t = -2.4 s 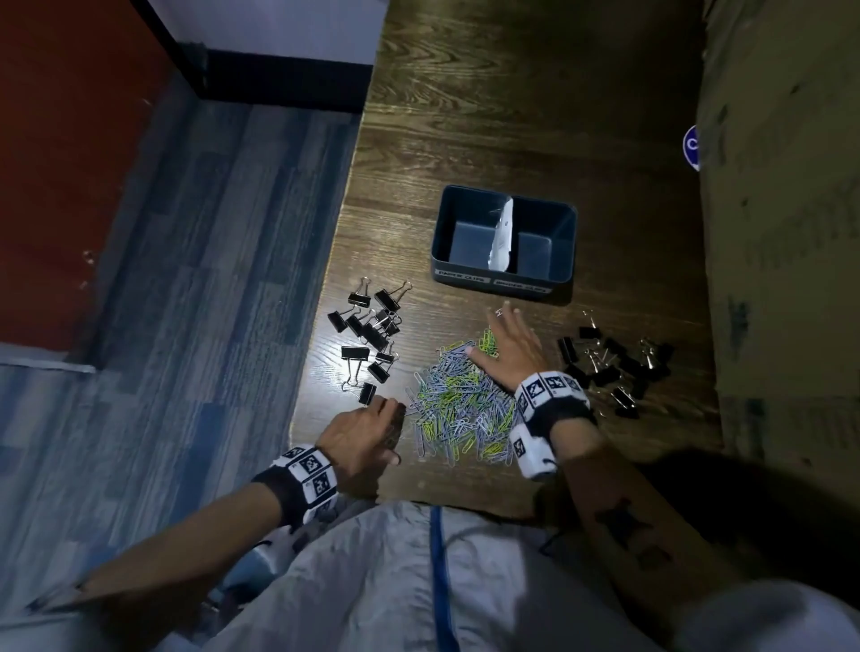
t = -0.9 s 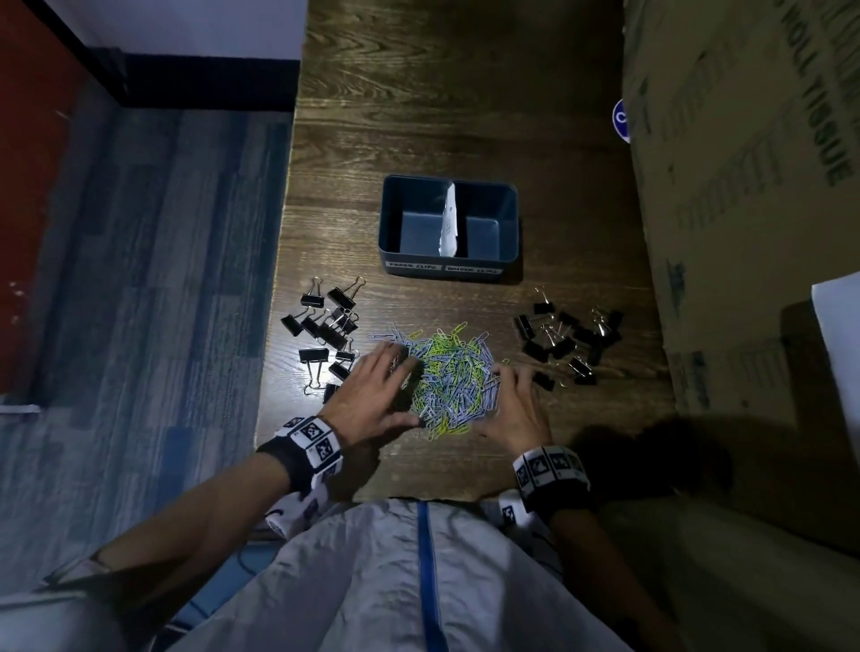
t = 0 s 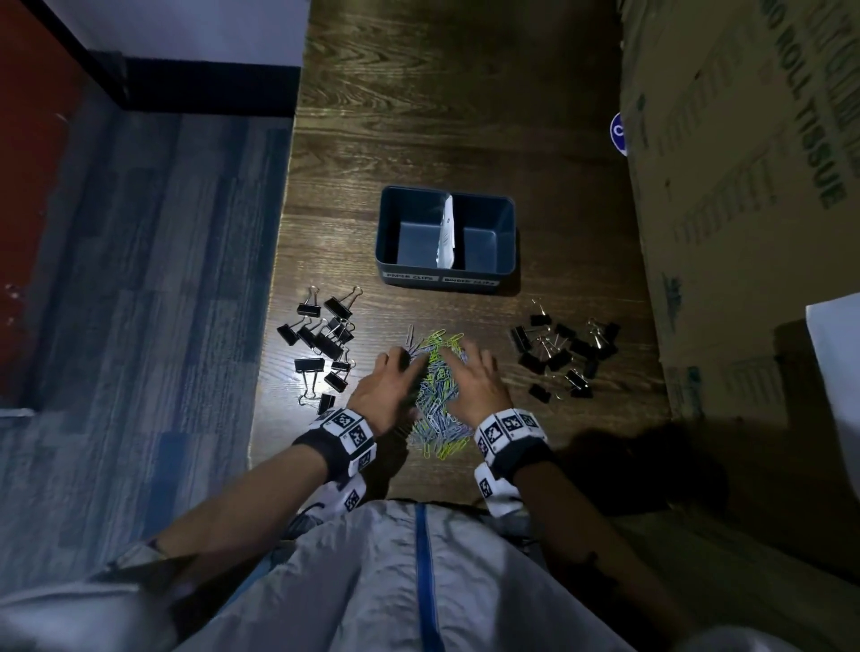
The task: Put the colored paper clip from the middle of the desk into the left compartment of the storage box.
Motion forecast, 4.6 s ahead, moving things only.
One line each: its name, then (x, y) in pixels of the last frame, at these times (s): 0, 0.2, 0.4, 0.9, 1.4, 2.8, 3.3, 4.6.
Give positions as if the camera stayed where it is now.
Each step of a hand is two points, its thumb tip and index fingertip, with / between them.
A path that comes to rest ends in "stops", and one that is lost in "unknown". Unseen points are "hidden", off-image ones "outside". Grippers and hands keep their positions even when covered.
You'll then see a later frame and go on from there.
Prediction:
left hand: (417, 414)/(429, 352) (407, 390)/(419, 362) (406, 376)/(419, 367) (415, 257)/(422, 250) (391, 304)/(398, 295) (407, 360)/(419, 357) (412, 236)/(415, 220) (376, 426)/(394, 374)
right hand: (457, 406)/(440, 349) (457, 394)/(448, 359) (469, 376)/(459, 356) (480, 354)/(468, 348) (449, 222)/(437, 221) (469, 375)/(457, 367) (474, 355)/(467, 359) (476, 431)/(474, 367)

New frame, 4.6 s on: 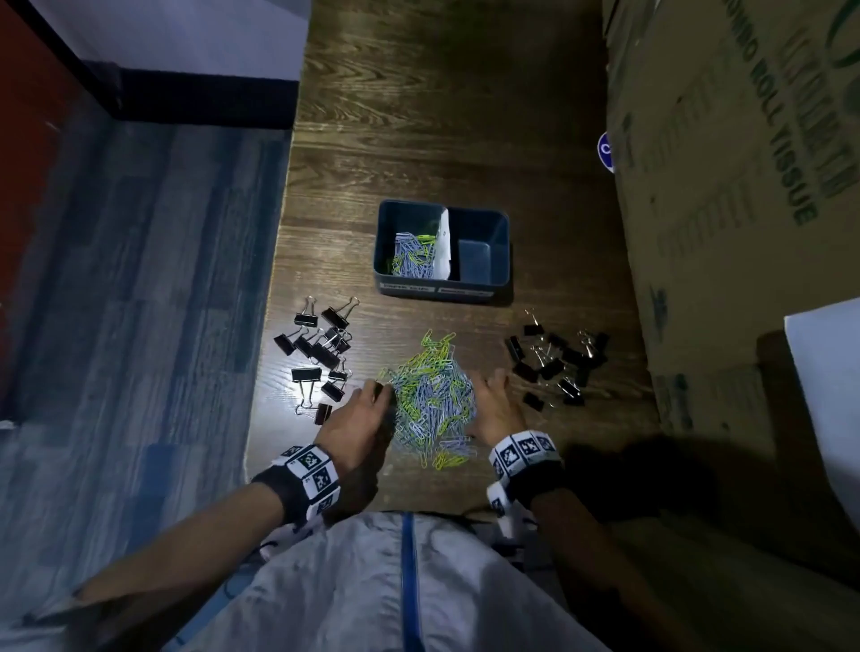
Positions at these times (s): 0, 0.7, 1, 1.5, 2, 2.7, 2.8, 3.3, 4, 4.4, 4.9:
pile of colored paper clips: (431, 401) (431, 398) (429, 397) (430, 387) (433, 382) (437, 386) (436, 386) (444, 381) (436, 386) stops
left hand: (373, 434)/(391, 382) (405, 441)/(395, 386) (387, 439)/(381, 407) (399, 425)/(399, 431) (409, 419)/(419, 373) (415, 336)/(420, 336) (419, 299)/(423, 298) (399, 300)/(406, 291) (375, 428)/(395, 361) (416, 408)/(425, 362) (394, 370)/(408, 369)
right hand: (472, 439)/(469, 375) (446, 465)/(460, 450) (448, 437)/(468, 427) (435, 430)/(446, 429) (443, 424)/(447, 370) (484, 380)/(473, 392) (480, 376)/(469, 385) (461, 257)/(453, 264) (472, 415)/(469, 346) (440, 410)/(441, 359) (464, 382)/(457, 368)

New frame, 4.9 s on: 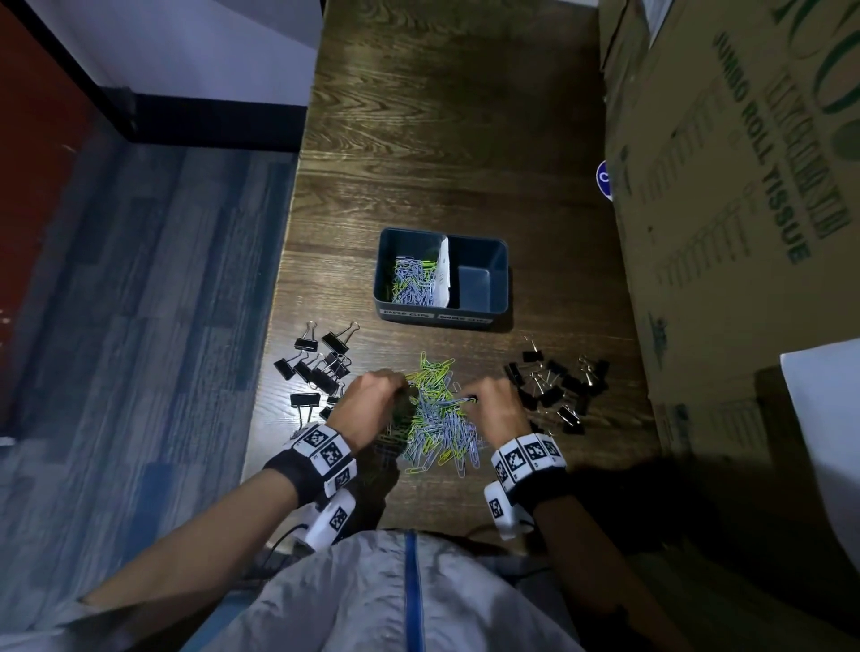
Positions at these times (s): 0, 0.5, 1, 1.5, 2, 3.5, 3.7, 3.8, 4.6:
left hand: (393, 397)/(406, 396) (416, 283)/(420, 273) (396, 396)/(389, 374) (404, 444)/(409, 386) (403, 419)/(416, 409) (448, 427)/(441, 363) (419, 442)/(444, 388) (417, 435)/(441, 394) (407, 365)/(414, 356)
right hand: (463, 409)/(456, 395) (457, 365)/(456, 358) (426, 275)/(428, 247) (449, 443)/(449, 380) (463, 413)/(452, 411) (453, 404)/(451, 352) (451, 465)/(453, 394) (446, 461)/(445, 400) (468, 409)/(460, 408)

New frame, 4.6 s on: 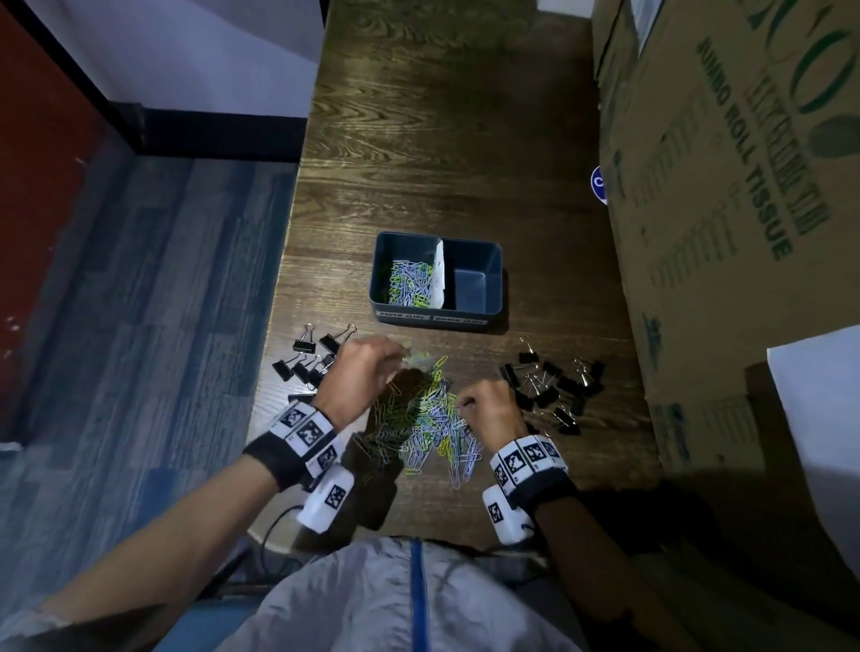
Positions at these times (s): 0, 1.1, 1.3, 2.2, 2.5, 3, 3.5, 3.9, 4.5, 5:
left hand: (401, 364)/(409, 356) (367, 477)/(375, 408) (364, 463)/(382, 414) (398, 438)/(409, 419) (387, 401)/(397, 400) (413, 275)/(408, 256) (416, 407)/(408, 366) (417, 470)/(423, 408) (381, 459)/(388, 418) (407, 480)/(406, 393)
right hand: (463, 409)/(455, 409) (452, 413)/(443, 373) (474, 476)/(460, 409) (451, 429)/(438, 402) (460, 420)/(456, 410) (450, 372)/(449, 374) (427, 258)/(420, 253) (439, 432)/(444, 380) (451, 473)/(459, 415) (442, 458)/(440, 374)

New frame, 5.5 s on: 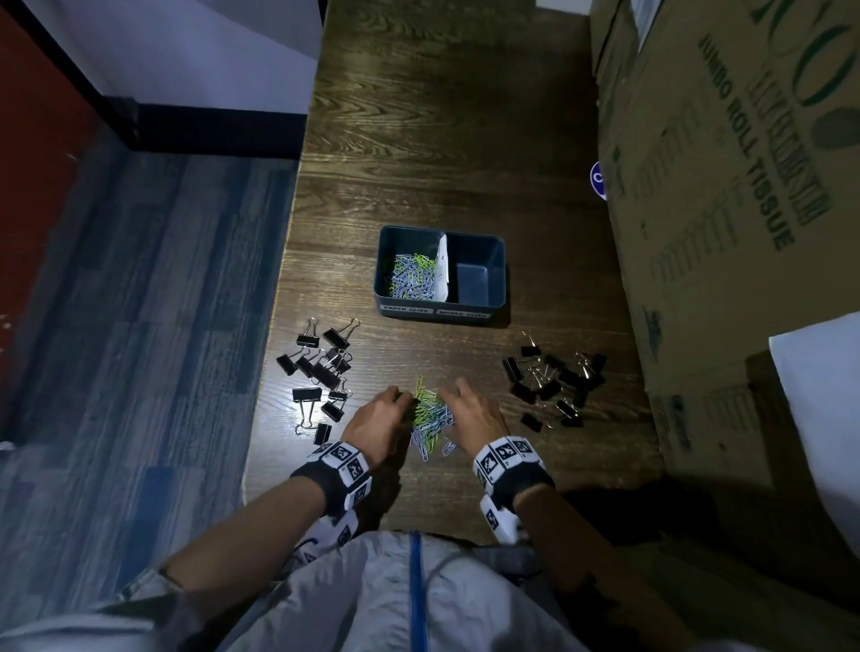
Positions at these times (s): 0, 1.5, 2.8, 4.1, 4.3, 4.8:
left hand: (394, 432)/(409, 403) (393, 464)/(386, 399) (393, 416)/(409, 400) (396, 443)/(398, 386) (377, 446)/(398, 392) (412, 441)/(406, 385)
right hand: (453, 430)/(438, 395) (444, 360)/(432, 337) (452, 414)/(450, 404) (441, 341)/(438, 341) (465, 448)/(452, 384) (441, 449)/(442, 386)

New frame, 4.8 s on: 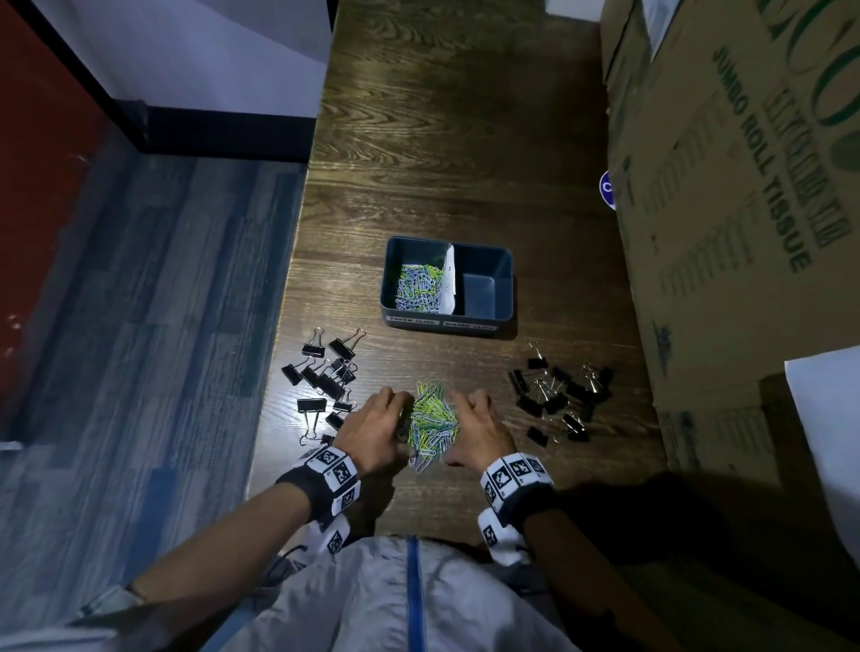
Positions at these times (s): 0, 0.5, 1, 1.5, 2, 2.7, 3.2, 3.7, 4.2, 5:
pile of colored paper clips: (430, 423) (435, 421) (433, 422) (435, 422) (435, 422) (435, 418) (437, 408) (435, 411) (433, 413) (425, 417)
left hand: (417, 454)/(411, 397) (407, 433)/(420, 407) (407, 376)/(416, 373) (415, 294)/(415, 274) (406, 444)/(395, 393) (435, 463)/(428, 395) (408, 428)/(421, 413) (414, 359)/(419, 355) (404, 294)/(410, 281) (413, 442)/(423, 398)
right hand: (445, 463)/(448, 398) (452, 436)/(446, 405) (471, 415)/(465, 402) (444, 316)/(441, 306) (449, 378)/(447, 347) (434, 460)/(435, 390) (452, 429)/(444, 408) (467, 418)/(463, 414) (451, 316)/(451, 317) (446, 438)/(421, 393)

